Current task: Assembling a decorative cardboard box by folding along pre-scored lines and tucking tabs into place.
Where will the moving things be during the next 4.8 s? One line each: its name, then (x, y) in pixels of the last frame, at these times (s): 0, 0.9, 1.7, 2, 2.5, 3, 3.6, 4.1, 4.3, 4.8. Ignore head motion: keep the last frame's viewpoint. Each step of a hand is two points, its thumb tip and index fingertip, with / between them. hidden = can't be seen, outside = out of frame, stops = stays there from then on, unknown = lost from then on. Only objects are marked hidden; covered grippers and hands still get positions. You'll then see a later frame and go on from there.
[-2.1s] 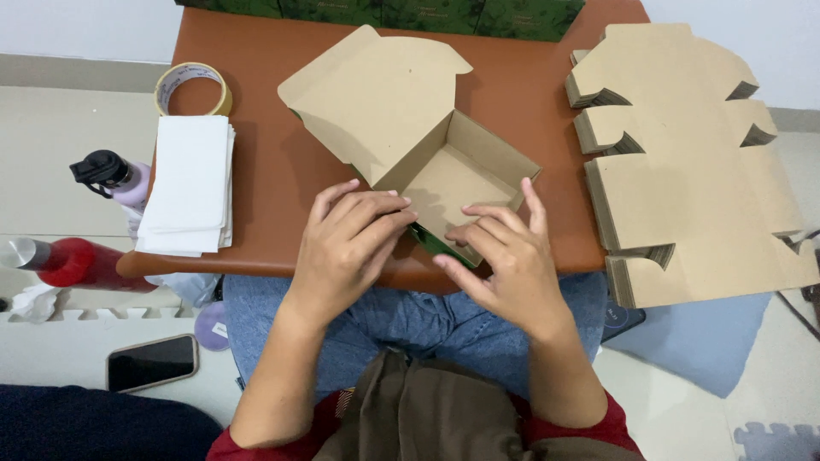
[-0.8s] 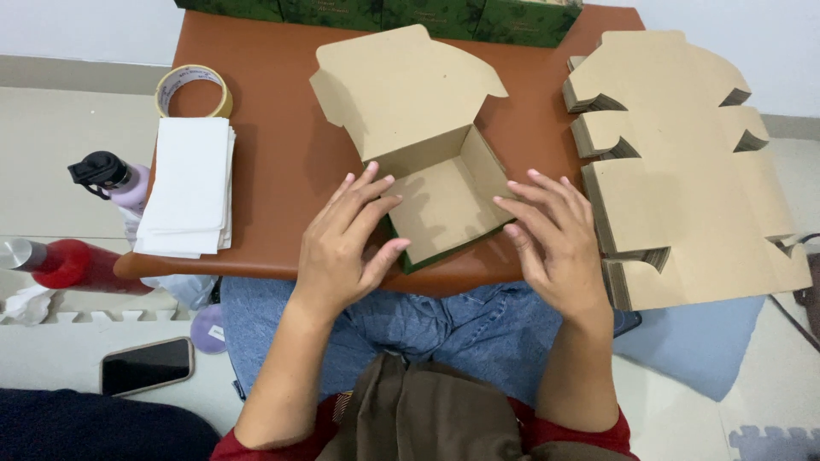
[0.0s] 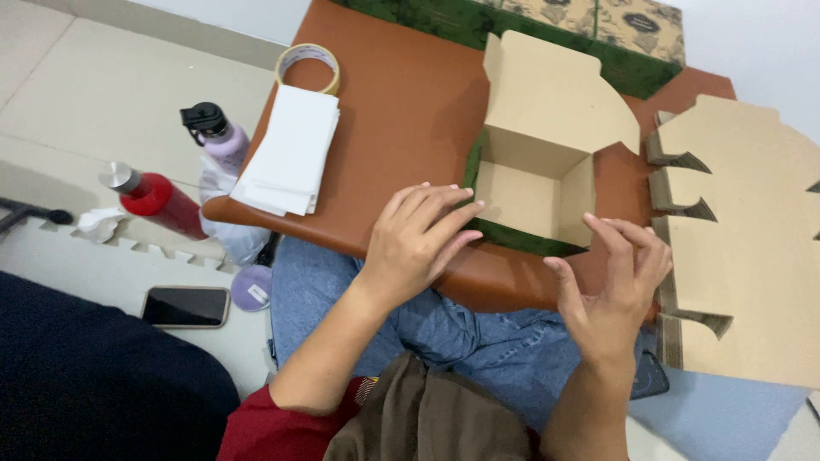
white paper napkin: (292, 143) (284, 133) (275, 134) (338, 186) (532, 197) (531, 184) (521, 205) stops
left hand: (480, 229)/(479, 205) (262, 191)/(262, 183) (258, 183)/(250, 178) (320, 171)/(311, 150) (476, 208)/(476, 201) (501, 177)/(509, 178) (485, 177)/(497, 180) (544, 97)/(547, 80) (503, 36)/(495, 7) (483, 75)/(486, 67)
right hand: (547, 250)/(585, 220) (287, 179)/(282, 172) (298, 149)/(299, 150) (379, 185)/(367, 183) (550, 219)/(573, 194) (565, 192)/(564, 186) (555, 202)/(561, 212) (675, 129)/(680, 117) (648, 138)/(653, 127) (660, 137)/(678, 110)

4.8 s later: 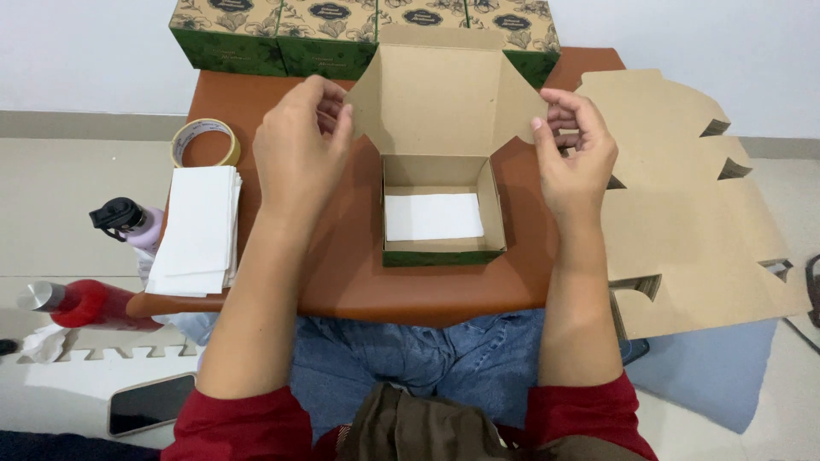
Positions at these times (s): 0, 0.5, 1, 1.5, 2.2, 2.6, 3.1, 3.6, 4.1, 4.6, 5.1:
green and kraft floral cardboard box: (442, 187) (445, 195) (448, 208) (447, 213) (444, 219) (444, 214) stops
left hand: (341, 114)/(340, 106) (360, 187)/(349, 160) (366, 204)/(369, 177) (373, 241)/(371, 190) (381, 242)/(379, 192) (383, 249)/(396, 219) (402, 262)/(400, 241) (393, 255)/(393, 240) (397, 252)/(397, 244) (395, 257)/(397, 251) (391, 262)/(402, 259)
right hand: (538, 126)/(543, 98) (535, 177)/(542, 160) (533, 188)/(537, 168) (513, 226)/(512, 195) (513, 222)/(518, 179) (514, 234)/(499, 204) (513, 238)/(510, 215) (501, 230)/(503, 212) (504, 228)/(503, 219) (508, 232)/(503, 227) (516, 236)/(507, 237)

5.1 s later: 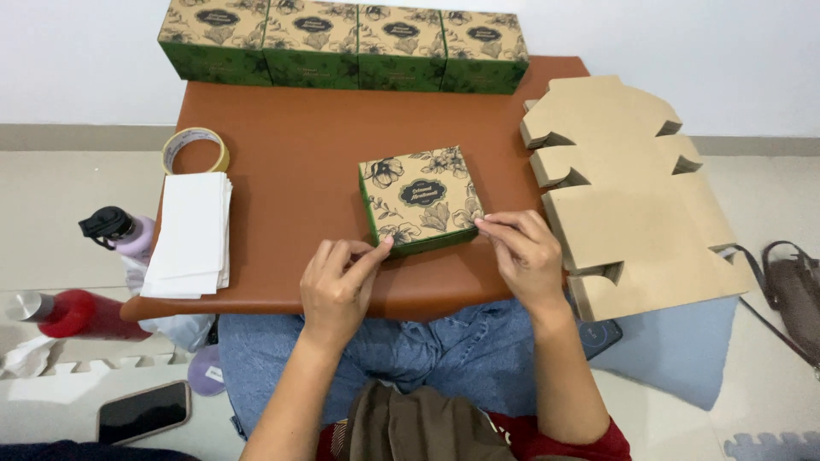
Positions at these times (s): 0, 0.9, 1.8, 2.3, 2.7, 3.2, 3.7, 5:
green and kraft floral cardboard box: (422, 201) (562, 72) (568, 46) (561, 56) (557, 56) (556, 80) stops
flat die-cut cardboard box blank: (625, 192) (625, 192) (625, 192) (625, 192) (625, 192) (625, 192) (638, 213) (582, 228)
left hand: (376, 251)/(387, 247) (509, 106)/(518, 93) (538, 71)/(543, 64) (527, 83)/(533, 73) (534, 91)/(536, 79) (589, 268)/(592, 245) (609, 347)/(620, 288) (532, 335)/(533, 320)
right hand: (488, 224)/(480, 224) (626, 109)/(626, 95) (614, 75)/(613, 65) (605, 85)/(601, 74) (607, 93)/(597, 68) (611, 239)/(615, 205) (621, 336)/(637, 290) (666, 340)/(645, 318)

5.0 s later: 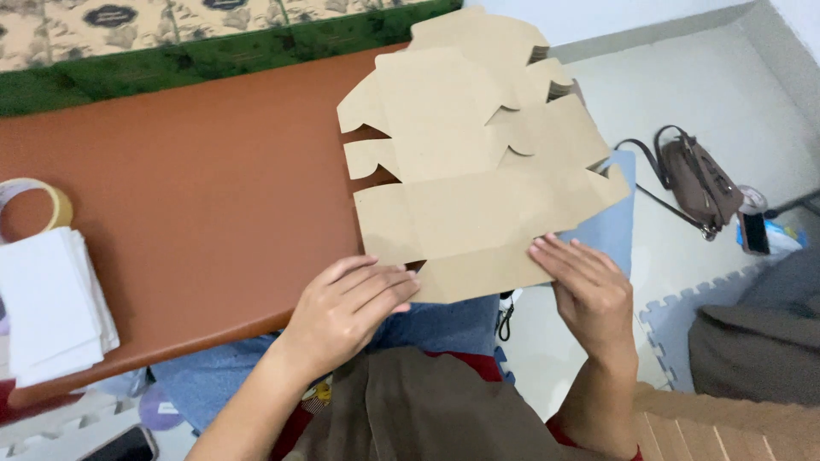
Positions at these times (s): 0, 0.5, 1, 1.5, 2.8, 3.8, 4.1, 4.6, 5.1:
flat die-cut cardboard box blank: (451, 177) (258, 219) (263, 209) (273, 209) (290, 246) (286, 231) stops
left hand: (414, 301)/(416, 284) (188, 332)/(191, 333) (201, 274)/(192, 267) (205, 287)/(229, 271) (227, 355)/(245, 308) (222, 260)/(199, 242) (216, 260)/(207, 243) (213, 259)/(205, 242) (279, 295)/(239, 261)
right hand: (552, 260)/(530, 246) (374, 280)/(360, 279) (363, 236)/(363, 208) (294, 321)/(293, 264) (408, 283)/(377, 264) (355, 264)/(342, 233) (256, 338)/(251, 276) (298, 312)/(284, 264) (340, 252)/(352, 197)

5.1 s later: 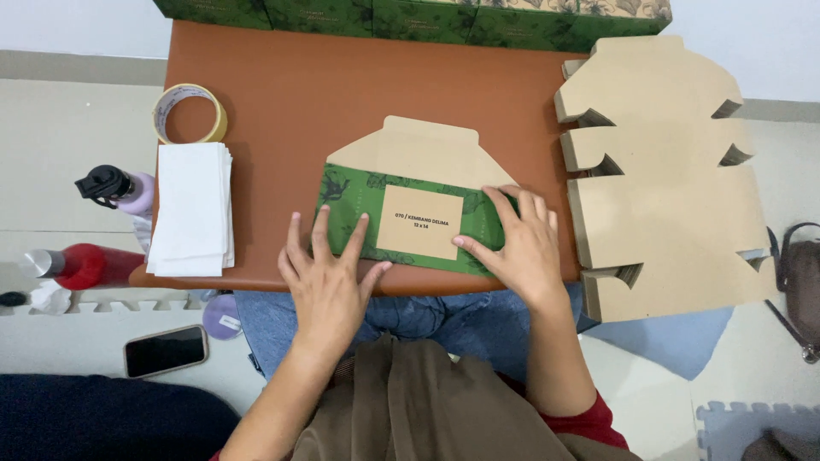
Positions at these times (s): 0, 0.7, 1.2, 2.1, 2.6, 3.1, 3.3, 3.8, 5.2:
flat die-cut cardboard box blank: (422, 210) (403, 213) (398, 212) (397, 217) (425, 220) (415, 226) (407, 225) (401, 221) (408, 183)
left hand: (389, 264)/(366, 222) (414, 222)/(403, 173) (409, 220)/(412, 179) (437, 257)/(430, 201) (370, 247)/(377, 205) (366, 253)/(356, 211) (369, 251)/(358, 209) (392, 252)/(404, 231) (392, 264)/(395, 215)
right hand: (456, 243)/(483, 191) (451, 272)/(474, 232) (445, 258)/(457, 215) (454, 274)/(451, 251) (524, 235)/(515, 226) (518, 217)/(521, 191) (420, 250)/(421, 227) (451, 278)/(459, 241) (505, 153)/(514, 147)

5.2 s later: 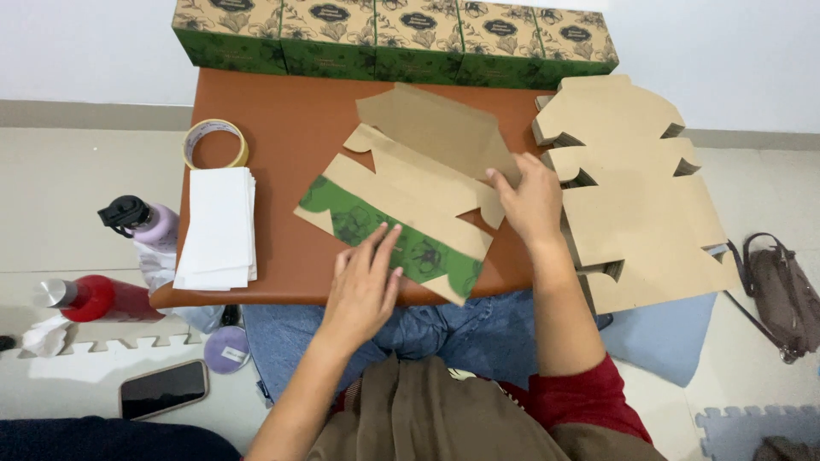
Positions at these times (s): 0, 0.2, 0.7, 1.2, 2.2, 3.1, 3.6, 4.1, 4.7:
flat die-cut cardboard box blank: (407, 199) (411, 162) (417, 165) (427, 167) (426, 165) stops
left hand: (397, 271)/(399, 226) (428, 271)/(435, 227) (398, 244)/(401, 199) (371, 226)/(392, 213) (426, 293)/(436, 252) (369, 281)/(319, 238) (439, 329)/(410, 272) (396, 267)/(392, 235) (394, 269)/(380, 241)
right hand: (491, 171)/(498, 166) (467, 122)/(490, 95) (486, 184)/(490, 163) (528, 228)/(524, 195) (464, 300)/(460, 272) (446, 281)/(455, 245) (446, 282)/(453, 245) (465, 270)/(461, 254) (465, 270)/(482, 236)

